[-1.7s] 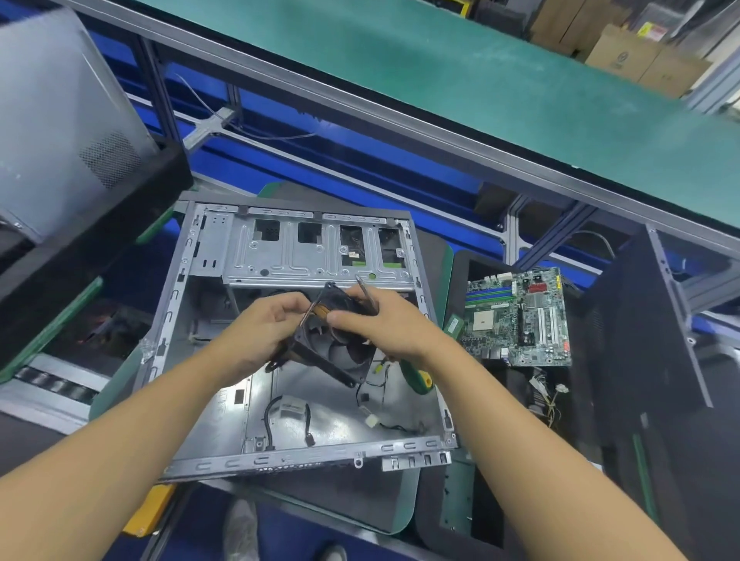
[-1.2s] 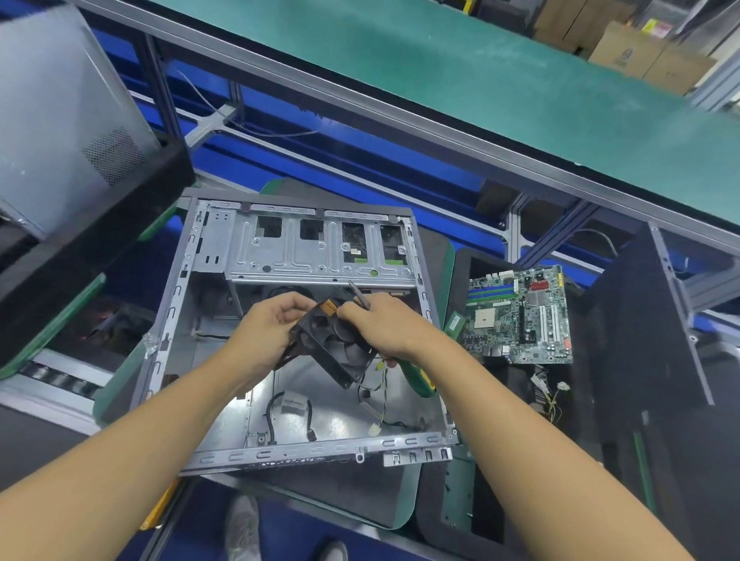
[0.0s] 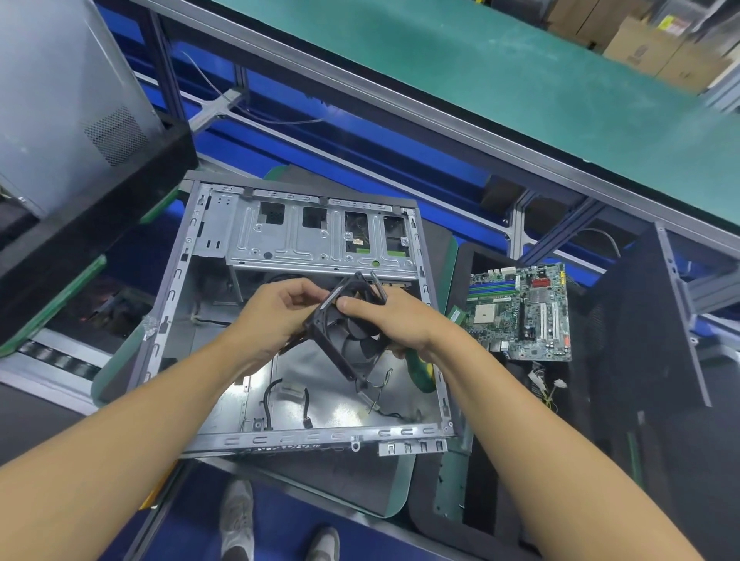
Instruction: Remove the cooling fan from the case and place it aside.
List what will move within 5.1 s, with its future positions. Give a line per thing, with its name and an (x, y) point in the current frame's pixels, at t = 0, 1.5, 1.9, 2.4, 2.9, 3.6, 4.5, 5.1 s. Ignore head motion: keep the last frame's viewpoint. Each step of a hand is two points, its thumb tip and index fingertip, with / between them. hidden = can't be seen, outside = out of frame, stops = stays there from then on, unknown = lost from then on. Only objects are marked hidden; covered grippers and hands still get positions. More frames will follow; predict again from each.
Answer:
black cooling fan: (350, 329) (357, 330) (359, 336) (370, 327) (366, 318) (527, 251) (560, 425) (545, 430)
green and yellow screwdriver: (414, 360) (406, 368) (397, 379) (384, 377) (408, 369) (554, 381) (624, 416) (606, 424)
black cable with orange connector: (303, 330) (319, 328) (318, 332) (312, 334) (290, 331) hidden (284, 325) (284, 325)
left hand: (335, 312)/(334, 301) (355, 308)/(356, 292) (354, 317)/(353, 304) (334, 282)/(330, 283) (316, 298)/(326, 320) (507, 279)/(508, 228) (520, 374)/(511, 375) (516, 374)/(515, 378)
right hand: (332, 297)/(344, 313) (354, 300)/(345, 323) (350, 307)/(341, 328) (355, 292)/(333, 317) (368, 297)/(363, 320) (544, 287)/(545, 287) (594, 428)/(582, 413) (572, 437)/(561, 434)

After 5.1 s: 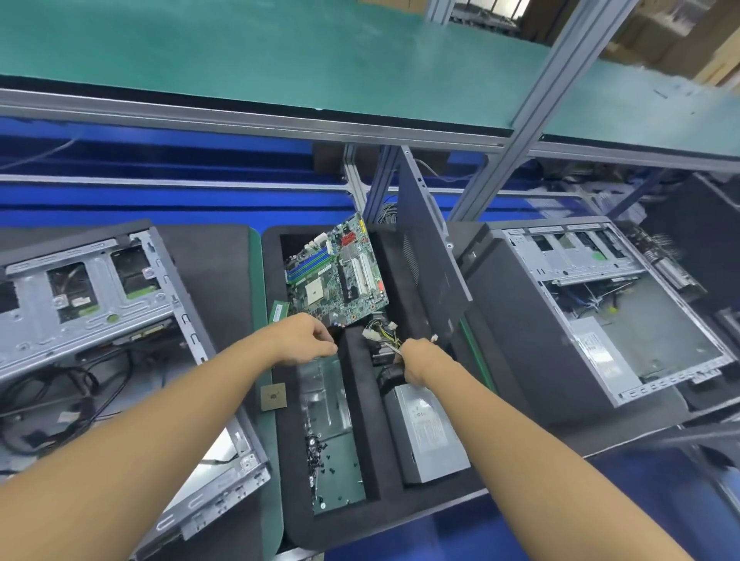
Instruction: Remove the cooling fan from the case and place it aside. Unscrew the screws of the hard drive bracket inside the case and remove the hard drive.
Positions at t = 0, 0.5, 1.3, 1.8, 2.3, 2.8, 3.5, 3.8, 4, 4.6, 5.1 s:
green and yellow screwdriver: (434, 341) (387, 352) (77, 272) (46, 238) (79, 208) (74, 212) (51, 198) (40, 193) (56, 196) (40, 198) (51, 221)
open metal computer case: (75, 393) (75, 393) (66, 424) (91, 416) (61, 400) (41, 394) outside stops
left hand: (334, 347)/(336, 350) (315, 311)/(317, 315) outside outside outside (8, 275)/outside (101, 265)/(114, 258) (98, 268)/(109, 260) (103, 269)/(113, 255) (64, 237)/(64, 203) (88, 228)/(70, 212)
right hand: (412, 369)/(407, 369) (329, 312)/(329, 314) (101, 267)/(124, 257) (19, 206)/(61, 217) (57, 182)/(89, 188) (51, 183)/(87, 192) (9, 176)/(79, 178) (6, 176)/(59, 168) (20, 166)/(74, 170) (23, 208)/(39, 190) (47, 178)/(55, 179)

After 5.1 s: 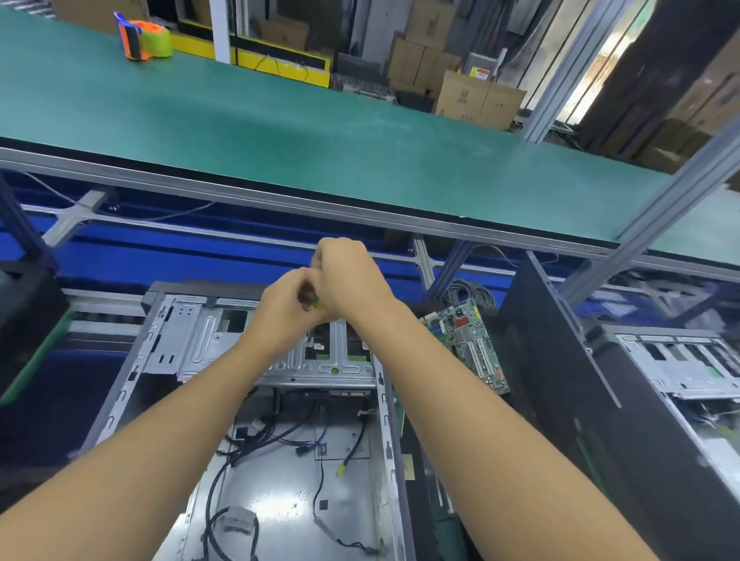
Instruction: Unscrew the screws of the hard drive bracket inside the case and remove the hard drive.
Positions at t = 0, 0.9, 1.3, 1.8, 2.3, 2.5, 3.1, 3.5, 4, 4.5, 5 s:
green and yellow screwdriver: (314, 301) (316, 281) (314, 298) (314, 293) (313, 295) (315, 300) (316, 299) (315, 291) (378, 281) (519, 363) (471, 296)
left hand: (337, 309)/(327, 296) (326, 308)/(315, 298) (310, 307)/(321, 292) (318, 313)/(325, 289) (327, 318)/(326, 289) (319, 315)/(315, 304) (322, 318)/(320, 304) (305, 346)/(305, 329) (348, 341)/(344, 344) (465, 512)/(469, 512) (407, 334)/(417, 336)
right hand: (319, 270)/(325, 272) (299, 274)/(313, 259) (313, 271)/(304, 274) (313, 267)/(315, 261) (312, 263)/(320, 260) (300, 279)/(309, 260) (293, 274)/(313, 254) (313, 277)/(310, 261) (386, 250)/(383, 244) (519, 330)/(528, 328) (476, 270)/(489, 269)

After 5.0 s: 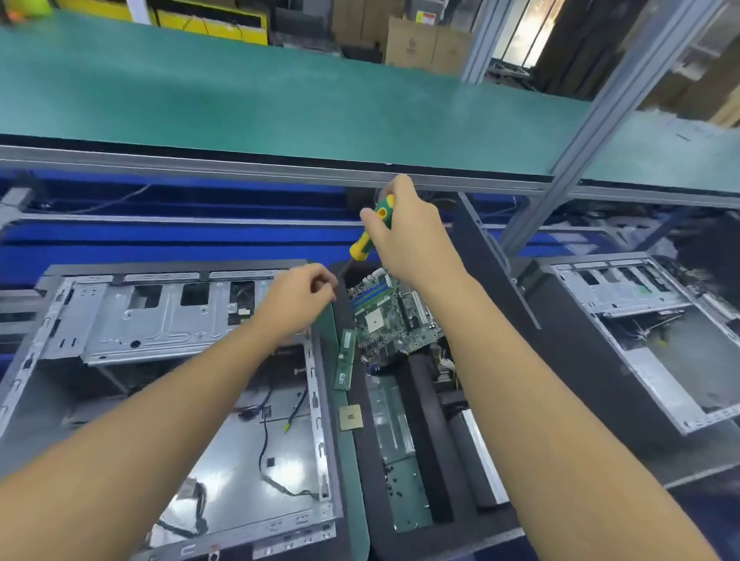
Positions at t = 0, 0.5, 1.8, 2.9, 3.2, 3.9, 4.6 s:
green and yellow screwdriver: (369, 234) (308, 265) (296, 277) (290, 267) (286, 269) (301, 272) (299, 267)
left hand: (327, 286)/(336, 286) (302, 309)/(311, 300) (292, 305)/(304, 284) (317, 289)/(305, 267) (304, 289)/(298, 273) (319, 289)/(314, 275) (304, 293)/(305, 279)
right hand: (367, 206)/(385, 204) (297, 240)/(312, 233) (285, 269)/(287, 256) (281, 236)/(301, 238) (279, 256)/(284, 245) (286, 234)/(311, 236) (309, 263)/(290, 256)

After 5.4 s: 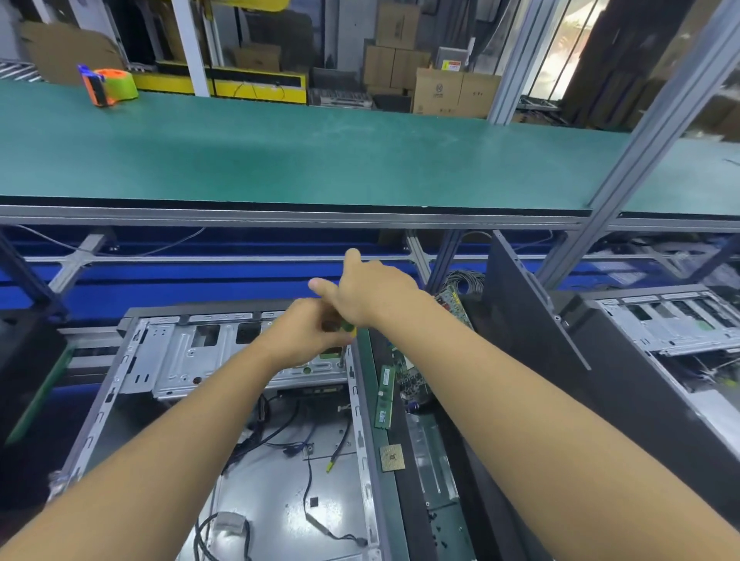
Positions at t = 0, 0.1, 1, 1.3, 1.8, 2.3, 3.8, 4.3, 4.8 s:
green and yellow screwdriver: (346, 319) (346, 321) (351, 321) (355, 314) (340, 312) (344, 313) (478, 339) (330, 290) (271, 314)
left hand: (354, 338)/(348, 331) (362, 344)/(344, 334) (342, 330)/(352, 311) (355, 329)/(359, 317) (359, 334)/(346, 320) (355, 336)/(340, 316) (466, 439)/(471, 435) (321, 337)/(326, 316) (278, 358)/(281, 352)
right hand: (317, 279)/(355, 267) (331, 282)/(360, 280) (350, 311)/(341, 298) (345, 278)/(363, 277) (321, 280)/(352, 285) (323, 281)/(356, 281) (483, 308)/(482, 296) (318, 248)/(344, 252) (252, 287)/(276, 285)

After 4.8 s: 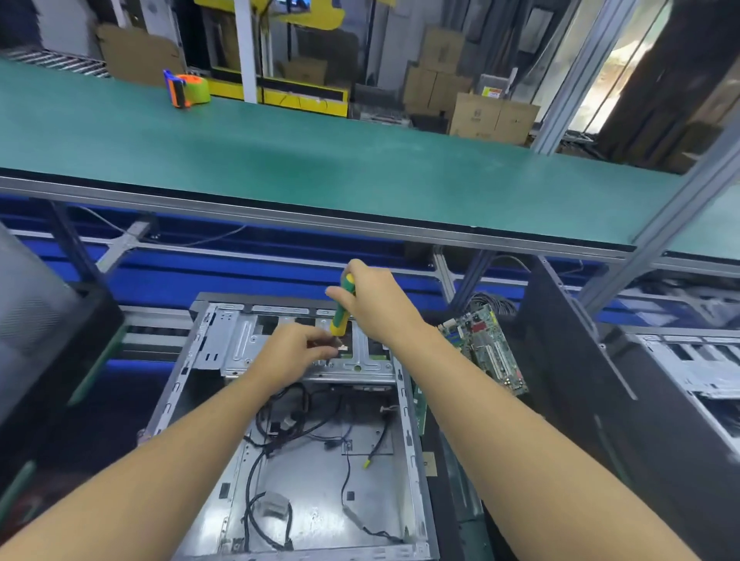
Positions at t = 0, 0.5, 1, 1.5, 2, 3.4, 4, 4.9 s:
left hand: (335, 353)/(340, 348) (342, 351)/(344, 347) (339, 350)/(341, 346) (339, 353)/(343, 350) (339, 351)/(342, 346) (354, 335)/(341, 317) (351, 331)/(343, 319) (340, 333)/(340, 321)
right hand: (329, 285)/(348, 285) (329, 284)/(346, 282) (323, 291)/(345, 283) (331, 288)/(351, 280) (327, 289)/(348, 282) (318, 292)/(341, 287) (317, 291)/(341, 283) (337, 292)/(327, 297)

